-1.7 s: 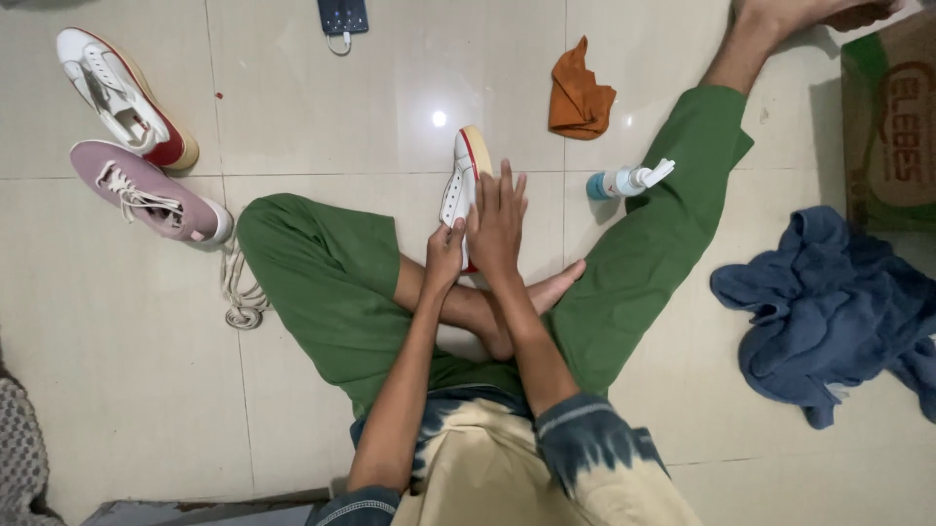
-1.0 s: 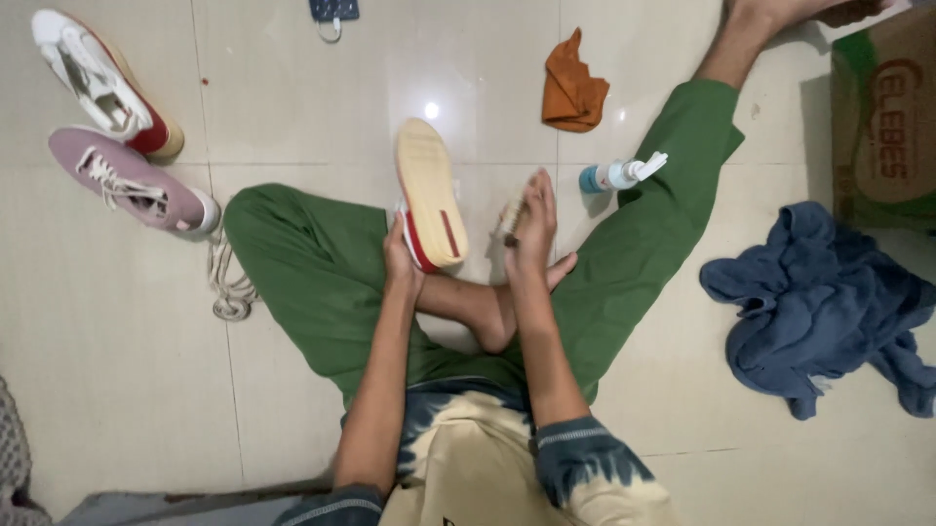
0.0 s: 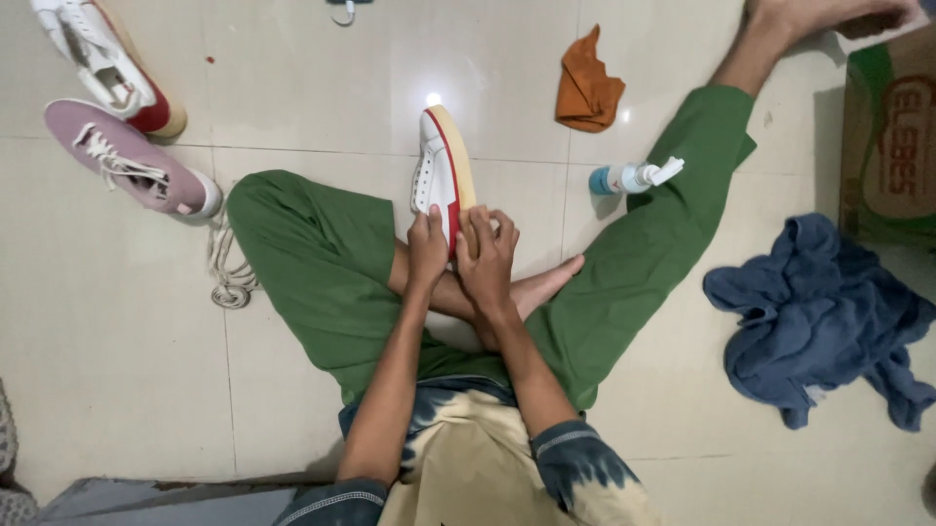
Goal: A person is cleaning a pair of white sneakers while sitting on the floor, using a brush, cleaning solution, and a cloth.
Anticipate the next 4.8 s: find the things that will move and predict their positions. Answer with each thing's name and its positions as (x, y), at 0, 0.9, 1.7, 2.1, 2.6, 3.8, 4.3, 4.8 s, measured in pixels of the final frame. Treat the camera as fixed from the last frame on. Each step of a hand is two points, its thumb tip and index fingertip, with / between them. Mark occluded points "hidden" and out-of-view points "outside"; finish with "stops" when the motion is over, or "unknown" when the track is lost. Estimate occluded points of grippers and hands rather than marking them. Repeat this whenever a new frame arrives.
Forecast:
white sneaker with red trim and cream sole: (443, 178) (447, 181) (472, 200) (467, 198) (471, 203) (471, 205) (476, 203) (473, 190)
small wooden shoe brush: (474, 231) (474, 144) (503, 157) (500, 141) (495, 123) (497, 139) (512, 127) hidden
left hand: (433, 206)/(443, 206) (444, 207)/(447, 222) (461, 214)/(460, 225) stops
right hand: (457, 232)/(472, 210) (468, 152)/(478, 126) (496, 162)/(508, 138) (489, 174)/(505, 148) (486, 138)/(499, 117) (484, 147)/(501, 127) (497, 135)/(515, 110) (479, 200)/(498, 177)

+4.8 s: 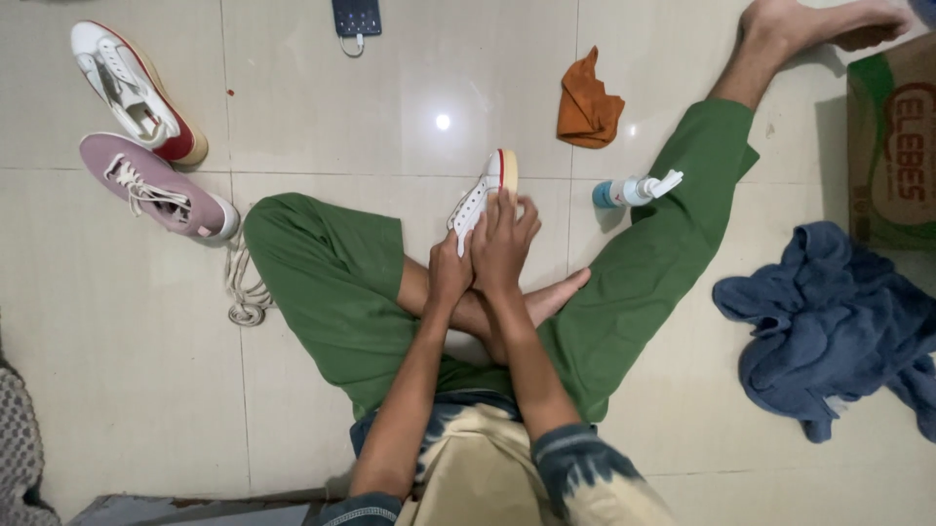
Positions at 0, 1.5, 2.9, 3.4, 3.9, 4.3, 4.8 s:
white sneaker with red trim and cream sole: (480, 206) (483, 212) (418, 196) (371, 197) (295, 206) (313, 217) (360, 207)
small wooden shoe brush: hidden (513, 145) (573, 214) stops
orange cloth: (588, 105) (588, 105) (588, 105) (590, 96) (471, 151) (485, 176) (489, 251)
left hand: (467, 229)/(467, 241) (471, 229)/(468, 240) (397, 219)/(410, 220) (333, 232)/(351, 214) (314, 243)/(331, 213) (299, 261)/(315, 237) (336, 253)/(353, 231)
right hand: (486, 215)/(502, 192) (505, 157)/(524, 132) (590, 199)/(590, 193) (556, 113)/(589, 76) (477, 162)/(450, 129) (481, 204)/(463, 176) (488, 274)/(479, 247)

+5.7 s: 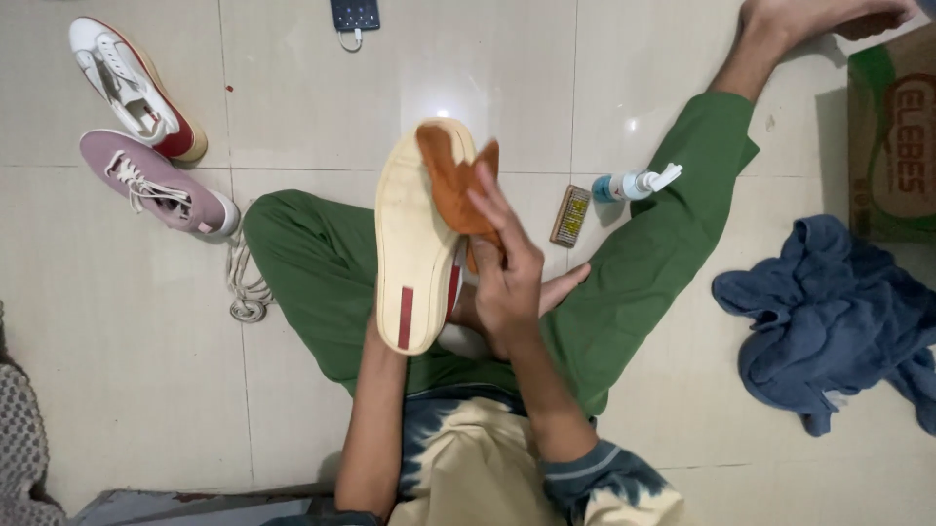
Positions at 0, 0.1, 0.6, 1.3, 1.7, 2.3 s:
white sneaker with red trim and cream sole: (418, 237) (406, 212) (466, 243) (466, 283) (466, 299) (462, 300)
orange cloth: (461, 183) (456, 226) (588, 151) (532, 191) (535, 216) (517, 254)
left hand: (368, 225)/(393, 220) (373, 223)/(400, 222) (430, 242)/(433, 269) (430, 269)/(412, 311) (430, 286)/(412, 329) (435, 287)/(416, 329)
right hand: (480, 235)/(465, 186) (480, 249)/(478, 213) (591, 163)/(611, 124) (558, 218)/(537, 181) (562, 251)/(538, 212) (540, 302)/(507, 264)

